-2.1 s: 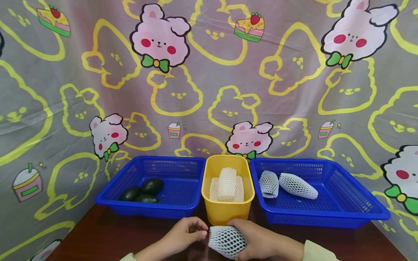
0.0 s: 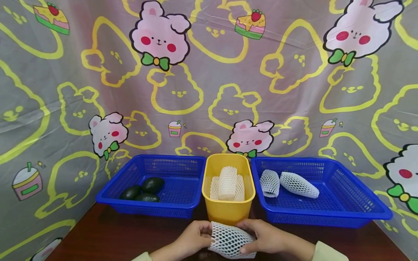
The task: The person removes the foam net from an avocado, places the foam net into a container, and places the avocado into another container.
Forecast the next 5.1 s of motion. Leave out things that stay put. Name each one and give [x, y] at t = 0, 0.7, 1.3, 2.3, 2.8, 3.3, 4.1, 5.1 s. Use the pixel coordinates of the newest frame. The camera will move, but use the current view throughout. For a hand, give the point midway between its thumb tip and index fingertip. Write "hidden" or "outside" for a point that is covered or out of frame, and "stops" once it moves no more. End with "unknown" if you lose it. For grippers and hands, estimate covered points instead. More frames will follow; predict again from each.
dark green avocado: [228, 240] [227, 241] [227, 241] [223, 238] [216, 235] [211, 236] [209, 238] [202, 233]
white foam net: [231, 240] [232, 240] [233, 241] [231, 240] [232, 238] [233, 239] [232, 241] [240, 231]
left hand: [215, 243] [221, 240] [225, 242] [219, 243] [215, 239] [210, 239] [209, 241] [200, 235]
right hand: [237, 241] [241, 244] [241, 243] [242, 241] [243, 238] [243, 239] [235, 240] [247, 231]

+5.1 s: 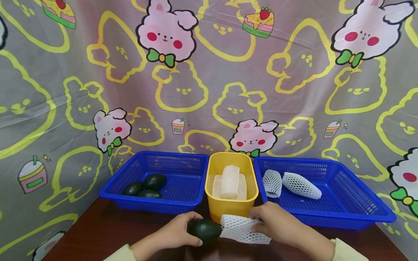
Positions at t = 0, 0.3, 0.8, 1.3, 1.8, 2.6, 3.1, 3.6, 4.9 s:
dark green avocado: [204, 231] [200, 228] [199, 228] [196, 227] [195, 225] [193, 223] [190, 222] [180, 204] [169, 177]
white foam net: [244, 230] [244, 215] [235, 175] [229, 189] [225, 193] [225, 194] [230, 197] stops
left hand: [202, 233] [198, 231] [197, 230] [195, 229] [193, 228] [191, 226] [187, 223] [177, 206] [169, 179]
right hand: [250, 230] [254, 214] [247, 179] [237, 187] [237, 195] [236, 198] [229, 191] [221, 186] [192, 215]

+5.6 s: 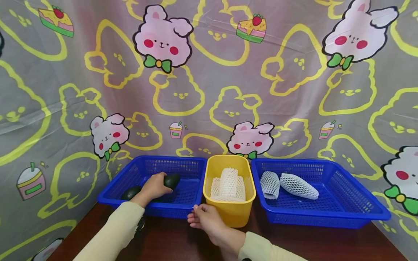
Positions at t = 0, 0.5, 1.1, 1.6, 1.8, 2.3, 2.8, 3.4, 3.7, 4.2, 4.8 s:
dark green avocado: [168, 181] [169, 184] [168, 187] [166, 187] [166, 187] [164, 184] [163, 186] stops
left hand: [168, 184] [168, 189] [168, 194] [165, 192] [165, 190] [166, 183] [180, 179] [213, 195] [231, 200] [263, 223] [271, 221]
right hand: [192, 210] [192, 210] [192, 210] [192, 212] [193, 213] [202, 208] [223, 192] [249, 179] [261, 172] [277, 165] [290, 164]

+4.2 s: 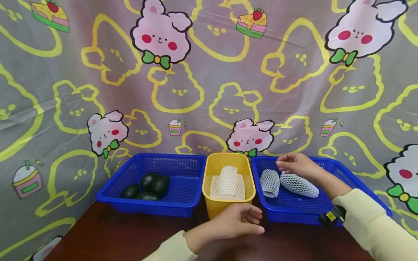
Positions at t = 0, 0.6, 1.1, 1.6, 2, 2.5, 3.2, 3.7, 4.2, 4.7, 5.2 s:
dark green avocado: [297, 185] [297, 185] [297, 185] [296, 185] [295, 184] [294, 185] [292, 182] [293, 176] [289, 170] [287, 167] [284, 174]
white foam net: [299, 186] [299, 186] [299, 186] [296, 186] [295, 185] [294, 186] [291, 182] [292, 177] [289, 171] [287, 168] [283, 174]
left hand: [262, 223] [271, 220] [271, 214] [269, 211] [269, 212] [269, 212] [269, 212] [269, 212] [269, 212] [269, 213] [262, 217]
right hand: [277, 163] [291, 163] [292, 173] [291, 182] [291, 185] [292, 186] [290, 181] [291, 176] [287, 170] [285, 168] [281, 176]

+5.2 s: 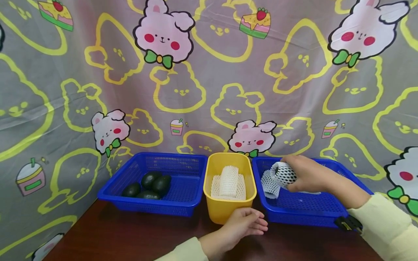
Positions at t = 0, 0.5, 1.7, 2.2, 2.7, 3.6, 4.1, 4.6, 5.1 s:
dark green avocado: [286, 175] [277, 190] [246, 232] [234, 241] stops
white foam net: [285, 175] [276, 190] [245, 232] [232, 241] [230, 243] [236, 243] stops
left hand: [263, 217] [249, 221] [217, 229] [216, 236] [218, 241] [220, 243] [220, 241] [225, 239] [230, 244]
right hand: [283, 177] [273, 192] [242, 235] [231, 244] [229, 245] [241, 247] stops

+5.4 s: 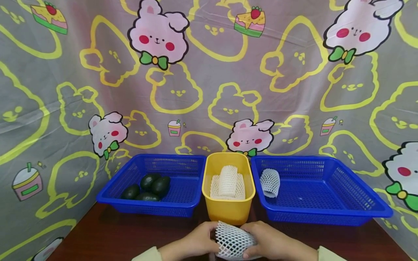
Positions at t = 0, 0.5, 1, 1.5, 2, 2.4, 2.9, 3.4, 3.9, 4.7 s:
dark green avocado: [231, 241] [219, 237] [215, 237] [213, 238] [211, 238] [205, 235] [198, 232] [196, 232] stops
white foam net: [236, 241] [235, 239] [235, 239] [234, 240] [235, 240] [242, 236] [245, 226] [244, 206] [243, 204] [227, 171]
left hand: [226, 243] [214, 237] [210, 237] [211, 239] [209, 240] [203, 237] [197, 234] [194, 234] stops
right hand: [239, 248] [240, 241] [241, 240] [238, 239] [242, 239] [249, 236] [250, 224] [245, 201] [245, 198] [232, 173]

